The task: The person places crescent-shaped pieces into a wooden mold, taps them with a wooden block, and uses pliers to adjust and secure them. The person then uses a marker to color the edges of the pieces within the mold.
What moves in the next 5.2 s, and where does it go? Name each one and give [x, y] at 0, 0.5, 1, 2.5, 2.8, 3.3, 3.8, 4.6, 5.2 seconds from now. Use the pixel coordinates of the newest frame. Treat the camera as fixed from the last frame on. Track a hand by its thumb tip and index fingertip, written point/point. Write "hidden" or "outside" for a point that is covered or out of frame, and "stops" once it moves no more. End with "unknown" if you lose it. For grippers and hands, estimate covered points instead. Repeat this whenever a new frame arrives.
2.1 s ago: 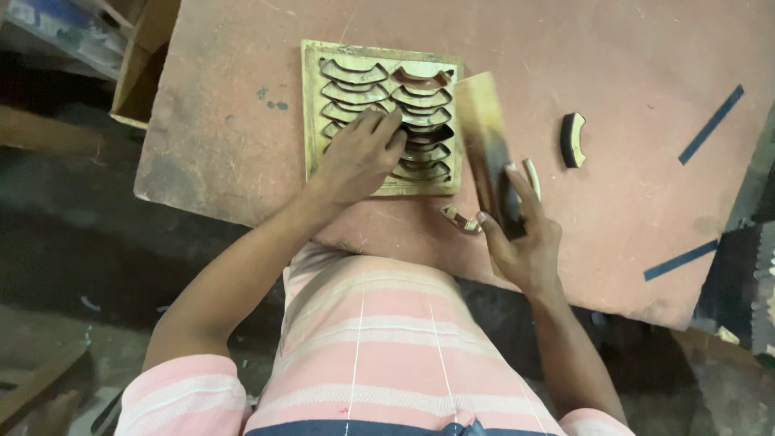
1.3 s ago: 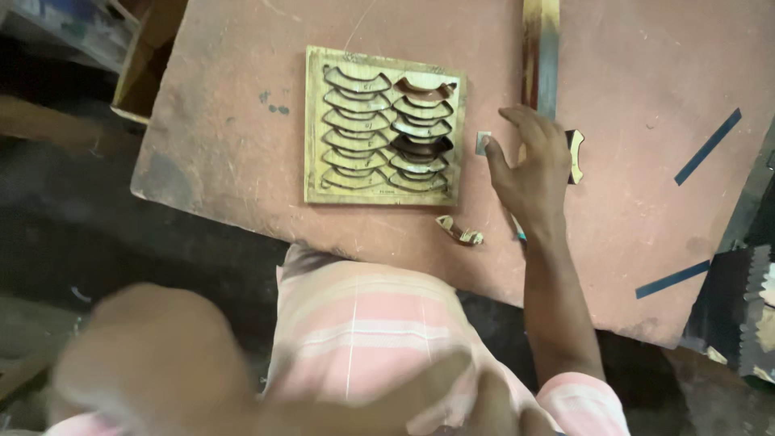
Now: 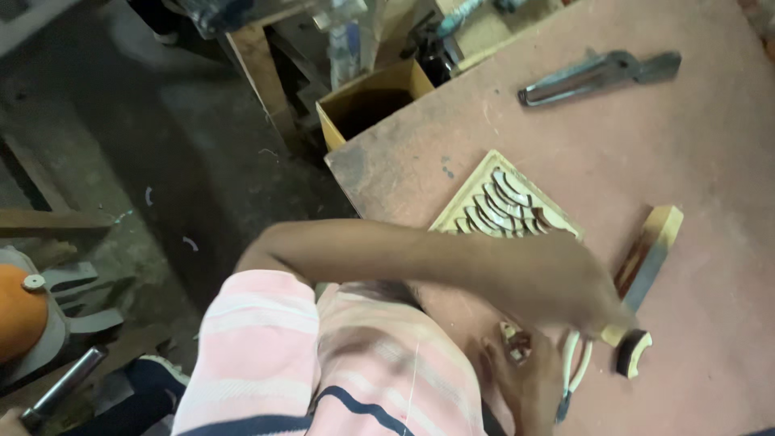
plain wooden crescent piece: [515, 343] [533, 317] [523, 268] [528, 257] [544, 260] [531, 248] [537, 254] [560, 277] [523, 256]
left hand: [574, 326]/[595, 324] [516, 259]/[519, 250] [517, 250]/[525, 248] [499, 234]/[523, 217] [496, 208]/[505, 176] [493, 201]/[489, 163] [492, 201]/[489, 163] [507, 246]/[526, 207] [511, 207]/[525, 194]
right hand: [495, 341]/[515, 331] [531, 327]/[529, 318] [528, 272]/[538, 265] [531, 257]/[531, 254] [537, 264]/[545, 258] [527, 252]/[534, 249] [526, 266]/[550, 241] [555, 281]/[581, 282] [525, 259]/[531, 248]

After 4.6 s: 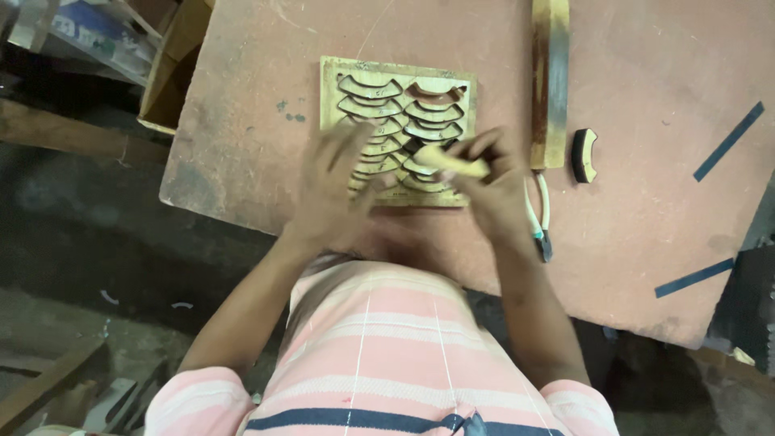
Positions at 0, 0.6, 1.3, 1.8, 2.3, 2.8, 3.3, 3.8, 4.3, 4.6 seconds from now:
square wooden mold with curved slots: [397, 133] [397, 133] [397, 133] [397, 133] [397, 133] [397, 133] [397, 133] [367, 136] [360, 126] [353, 120]
long wooden block: [550, 79] [550, 79] [550, 79] [515, 60] [575, 33] [540, 57] [523, 68] [574, 111] [576, 91] [495, 54]
plain wooden crescent piece: [451, 162] [418, 155] [408, 143] [397, 130] stops
left hand: [382, 172]/[366, 121] [358, 127]/[359, 104] [372, 156]/[377, 119] [378, 155]/[381, 127] [372, 166]/[365, 124] [362, 141]/[365, 131] [367, 147]/[369, 134] [328, 171]/[306, 143] stops
right hand: [446, 171]/[470, 154] [417, 161]/[416, 144] [419, 146]/[411, 136] [489, 88]/[535, 61] [578, 44]/[552, 39] [536, 25]/outside [503, 38]/[511, 38] [548, 144]/[590, 101] [537, 82]/[562, 56] [480, 51]/[495, 29]

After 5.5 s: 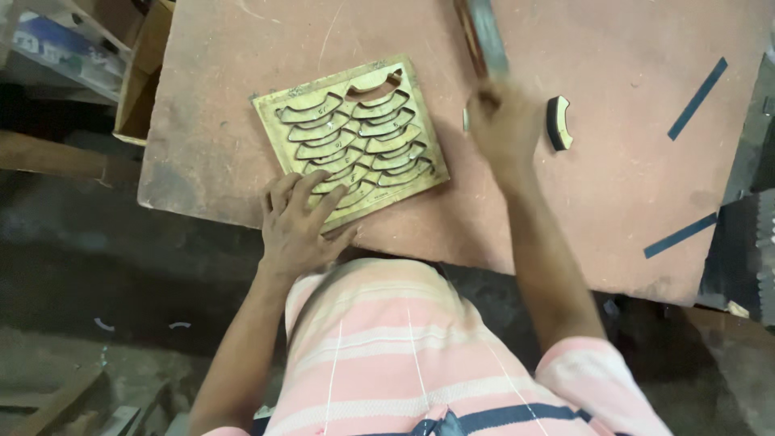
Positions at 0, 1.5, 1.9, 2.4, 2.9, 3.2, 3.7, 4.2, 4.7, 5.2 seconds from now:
square wooden mold with curved slots: [351, 143] [343, 144] [357, 167] [347, 164] [347, 164] [347, 151] [345, 142] stops
long wooden block: [483, 42] [485, 57] [495, 58] [495, 176] [478, 204] [460, 188] [431, 200] [422, 191] [476, 187] [502, 187]
small rectangular metal plate: [466, 120] [392, 216] hidden hidden hidden [377, 130] [381, 145] [374, 148] [367, 152] hidden
left hand: [353, 221]/[341, 188] [391, 231]/[394, 186] [389, 185]/[391, 167] [378, 166]/[380, 154] [374, 154]/[382, 144] [364, 141]/[359, 129] [372, 153]/[364, 133] [372, 149]/[359, 146] [384, 146]/[364, 133] [406, 136]/[390, 125]
right hand: [474, 89]/[478, 81] [408, 220]/[411, 208] [490, 111]/[522, 109] [468, 227]/[466, 199] [455, 234]/[463, 211] [442, 230]/[467, 202] [425, 231]/[459, 179] [427, 231]/[446, 176] [464, 225]/[505, 177] [476, 220]/[537, 189]

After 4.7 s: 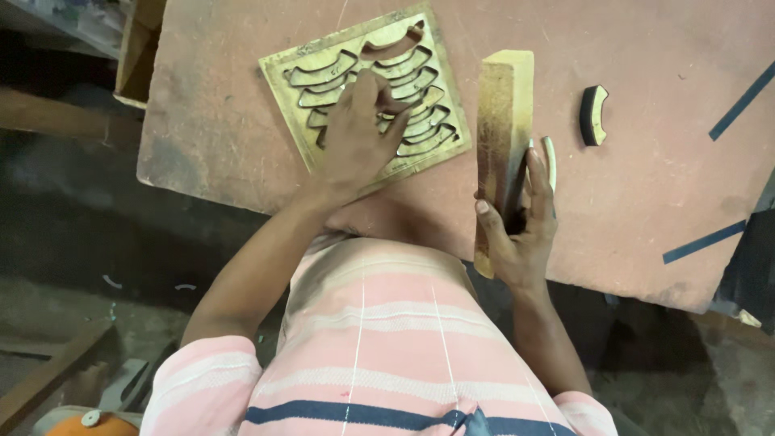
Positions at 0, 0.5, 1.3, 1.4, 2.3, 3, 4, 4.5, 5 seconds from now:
square wooden mold with curved slots: [367, 103] [367, 103] [367, 103] [367, 103] [367, 103] [367, 103] [338, 105] stops
long wooden block: [504, 160] [530, 161] [472, 145] [501, 145] [497, 156] [439, 163] [525, 23] stops
pliers with pale handles: [549, 170] [549, 170] [549, 170] [549, 170] [549, 170] [549, 170] [513, 186] [509, 202] [517, 209]
small rectangular metal plate: [386, 116] hidden hidden hidden hidden [387, 102] [459, 198] stops
left hand: [406, 110]/[387, 94] [430, 102]/[415, 88] [421, 107]/[420, 81] [414, 103]/[414, 69] [407, 95]/[401, 61] [383, 120]/[382, 86] [323, 123]/[285, 91] [282, 87]/[262, 54] [284, 94]/[266, 63]
right hand: [485, 201]/[535, 151] [500, 194]/[573, 164] [464, 190]/[490, 141] [483, 188]/[530, 139] [489, 195]/[530, 151] [443, 207]/[467, 155] [497, 198]/[514, 175] [504, 226]/[518, 209] [508, 227]/[519, 207]

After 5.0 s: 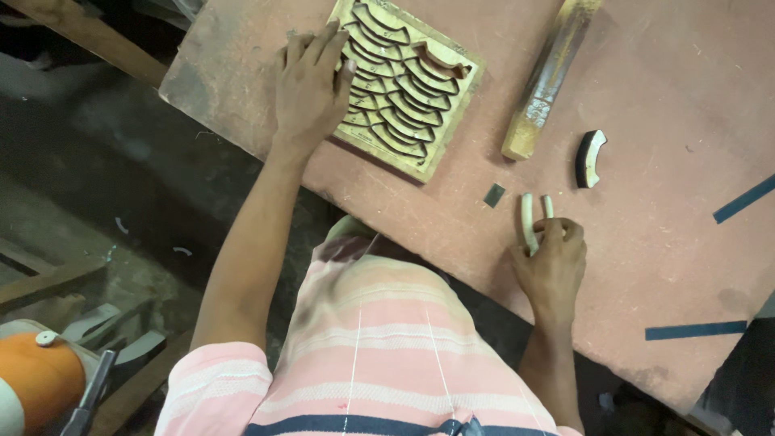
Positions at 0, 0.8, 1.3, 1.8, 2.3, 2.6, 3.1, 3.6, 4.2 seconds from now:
square wooden mold with curved slots: [394, 85] [404, 71] [401, 65] [401, 65] [432, 85] [427, 94] [397, 97] stops
long wooden block: [552, 75] [552, 75] [552, 75] [552, 75] [552, 75] [552, 75] [624, 58] [637, 38] [637, 38]
pliers with pale handles: [536, 230] [488, 60] [458, 40] [501, 73] [609, 235] stops
wooden crescent piece with black edge: [590, 159] [590, 159] [590, 159] [590, 159] [590, 159] [612, 152] [447, 213] [401, 191] [417, 204]
small rectangular metal plate: [494, 195] [494, 195] [494, 195] [494, 195] [494, 195] [494, 195] [494, 195] [566, 173] [588, 130]
left hand: [351, 64]/[343, 31] [367, 66]/[350, 21] [372, 61]/[349, 13] [372, 70]/[351, 24] [436, 174]/[446, 115] [455, 174]/[448, 124] [487, 213]/[483, 209] [418, 205]/[411, 179] [417, 217]/[418, 187]
right hand: [524, 245]/[540, 227] [574, 46]/[533, 36] [522, 19]/outside [576, 64]/[541, 41] [643, 189]/[678, 176] [626, 160]/[640, 154] [555, 139]/[626, 93] [557, 186]/[562, 162] [516, 74]/[520, 58]

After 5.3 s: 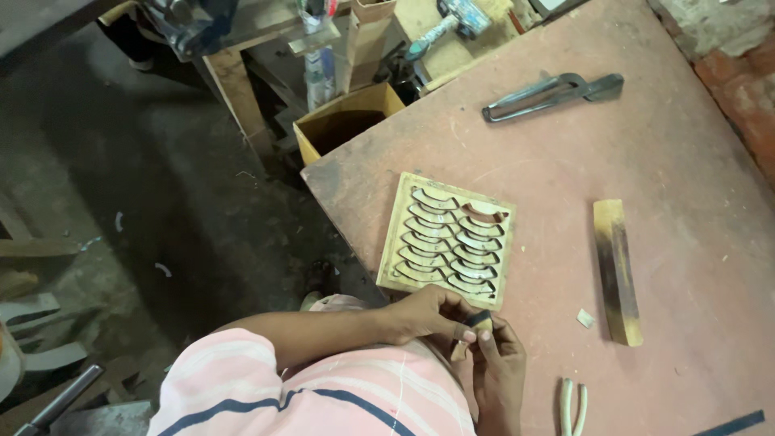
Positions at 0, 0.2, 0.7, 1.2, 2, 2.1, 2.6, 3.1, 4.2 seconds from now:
wooden crescent piece with black edge: [472, 332] [476, 333] [477, 327] [500, 321] [501, 318] [503, 328] [489, 309] [483, 336] [479, 332]
left hand: [469, 341]/[479, 330] [468, 343]/[476, 328] [468, 337]/[474, 321] [478, 348]/[484, 330] [476, 346]/[480, 327] [480, 340]/[483, 312] [485, 330]/[485, 316] [475, 349]/[475, 339] [479, 349]/[485, 328]
right hand: [483, 329]/[480, 318] [483, 331]/[480, 323] [489, 322]/[484, 315] [522, 328]/[503, 322] [506, 333]/[502, 316] [497, 334]/[503, 319] [481, 326]/[493, 305] [475, 349]/[478, 332] [478, 355]/[481, 342]

